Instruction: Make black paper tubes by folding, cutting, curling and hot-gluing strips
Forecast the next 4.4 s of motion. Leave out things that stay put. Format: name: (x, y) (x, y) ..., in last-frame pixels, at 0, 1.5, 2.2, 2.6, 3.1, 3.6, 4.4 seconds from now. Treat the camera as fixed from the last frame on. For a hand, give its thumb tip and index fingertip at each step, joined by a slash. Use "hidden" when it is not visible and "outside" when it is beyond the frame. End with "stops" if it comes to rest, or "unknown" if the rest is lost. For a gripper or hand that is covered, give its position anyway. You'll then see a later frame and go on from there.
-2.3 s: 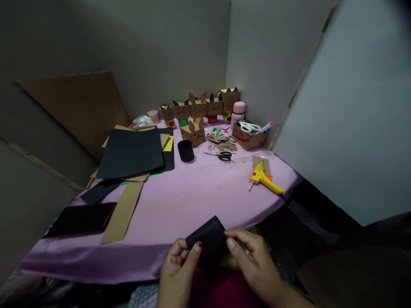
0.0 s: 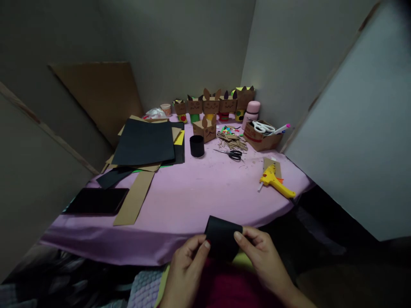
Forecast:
curled black paper strip: (223, 237) (219, 231) (216, 233) (213, 231) (214, 234) (218, 235) (213, 198)
left hand: (211, 243)/(218, 239) (215, 238)/(214, 237) (222, 242)/(222, 236) (216, 239)/(216, 233) (220, 243)/(219, 242) (218, 243)/(224, 239) (210, 201)/(213, 207)

